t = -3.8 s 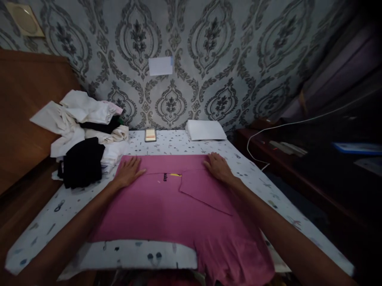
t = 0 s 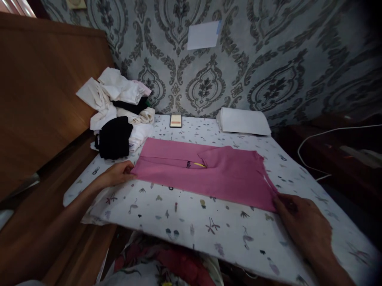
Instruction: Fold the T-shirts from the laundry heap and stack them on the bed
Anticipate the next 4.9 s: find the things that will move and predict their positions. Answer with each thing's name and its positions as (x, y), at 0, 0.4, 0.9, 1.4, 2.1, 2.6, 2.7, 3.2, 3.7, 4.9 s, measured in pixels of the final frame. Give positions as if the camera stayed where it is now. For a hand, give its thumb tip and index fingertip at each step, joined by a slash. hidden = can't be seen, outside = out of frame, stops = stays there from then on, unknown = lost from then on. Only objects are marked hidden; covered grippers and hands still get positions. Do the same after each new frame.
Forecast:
left hand: (136, 175)/(132, 172) (142, 155)/(138, 158) (131, 162)/(130, 163) (155, 157)/(152, 159) (214, 152)/(206, 154) (212, 154)/(203, 154) (211, 155)/(201, 154) (208, 156)/(201, 155) (203, 173)/(196, 174) (214, 182)/(219, 169)
right hand: (274, 197)/(276, 198) (273, 198)/(275, 198) (275, 197)/(276, 197) (286, 198)/(279, 197) (295, 206)/(296, 210) (296, 206)/(288, 199) (297, 206)/(287, 199) (293, 204)/(287, 198) (290, 204)/(285, 198) (294, 207)/(291, 209)

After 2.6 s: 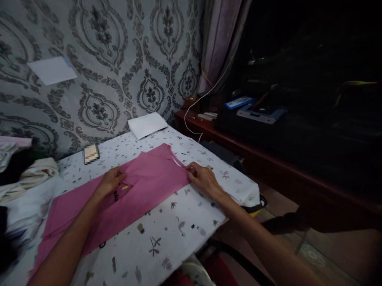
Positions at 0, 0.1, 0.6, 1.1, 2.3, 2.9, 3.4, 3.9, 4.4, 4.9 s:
pink T-shirt: (125, 195) (127, 196) (127, 194) (122, 193) (121, 197) (118, 201) (120, 200) (126, 193) (128, 193) (130, 192)
left hand: (128, 173)/(122, 177) (127, 174)/(121, 178) (122, 178)/(120, 179) (127, 197)/(123, 203) (142, 197)/(142, 181) (139, 193)/(138, 176) (139, 202)/(136, 181) (134, 158)/(139, 152) (134, 154)/(138, 155) (131, 163)/(137, 161)
right hand: (190, 173)/(186, 171) (190, 173)/(185, 171) (189, 172)/(186, 170) (188, 174)/(186, 171) (190, 174)/(190, 177) (183, 171)/(176, 167) (160, 183)/(158, 169) (148, 171)/(146, 175) (149, 171)/(146, 170) (146, 169)/(143, 163)

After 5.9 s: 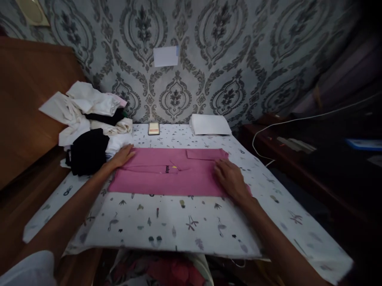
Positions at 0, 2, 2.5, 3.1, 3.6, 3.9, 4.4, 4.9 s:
pink T-shirt: (176, 172) (193, 172) stops
left hand: (137, 152)/(137, 145) (186, 148)/(185, 149) (183, 169)/(184, 159) (164, 147)/(163, 148) (166, 144)/(164, 146) (155, 142)/(155, 144) (161, 190)/(160, 190) (152, 191)/(158, 187)

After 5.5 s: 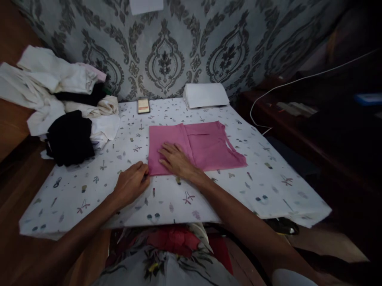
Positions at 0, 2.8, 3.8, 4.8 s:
pink T-shirt: (191, 148) (212, 149) (218, 145) (216, 144)
right hand: (159, 160)/(156, 153) (227, 119)/(225, 116) (227, 126)/(222, 121) (218, 135)/(215, 129)

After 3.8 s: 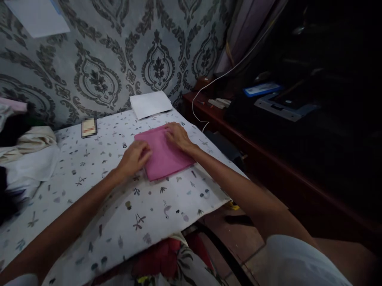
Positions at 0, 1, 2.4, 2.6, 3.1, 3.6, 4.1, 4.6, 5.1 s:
pink T-shirt: (164, 152) (160, 152) (147, 164) (148, 163) (147, 164) (129, 167) (127, 164) (126, 167) (128, 167)
left hand: (150, 152)/(148, 152) (179, 195)/(181, 171) (156, 162)/(142, 150) (154, 166)/(137, 151) (124, 163)/(118, 159) (112, 156)/(108, 146) (125, 184)/(114, 164) (132, 153)/(132, 142) (151, 157)/(149, 141)
right hand: (167, 132)/(163, 128) (162, 142)/(161, 136) (133, 147)/(129, 143) (142, 136)/(139, 131) (146, 132)/(149, 133) (136, 143)/(135, 138) (144, 164)/(146, 150) (160, 159)/(162, 161) (164, 165)/(166, 167)

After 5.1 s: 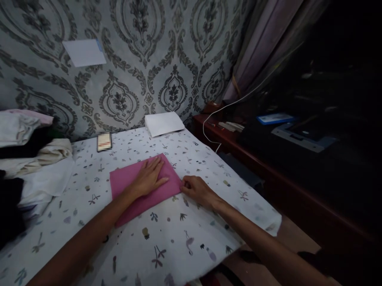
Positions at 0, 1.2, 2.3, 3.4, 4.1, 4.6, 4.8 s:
pink T-shirt: (145, 188) (146, 187) (148, 186) (167, 121) (166, 124) (166, 122) (167, 125)
left hand: (169, 178)/(165, 160) (169, 177)/(174, 174) (119, 175)/(116, 175) (155, 121)/(153, 113) (155, 124)/(153, 119) (159, 116)/(155, 107) (164, 121)/(159, 113)
right hand: (182, 187)/(185, 190) (160, 154)/(163, 154) (157, 163)/(164, 160) (182, 114)/(182, 112) (182, 116)/(181, 114) (172, 113)/(171, 108) (165, 118)/(165, 114)

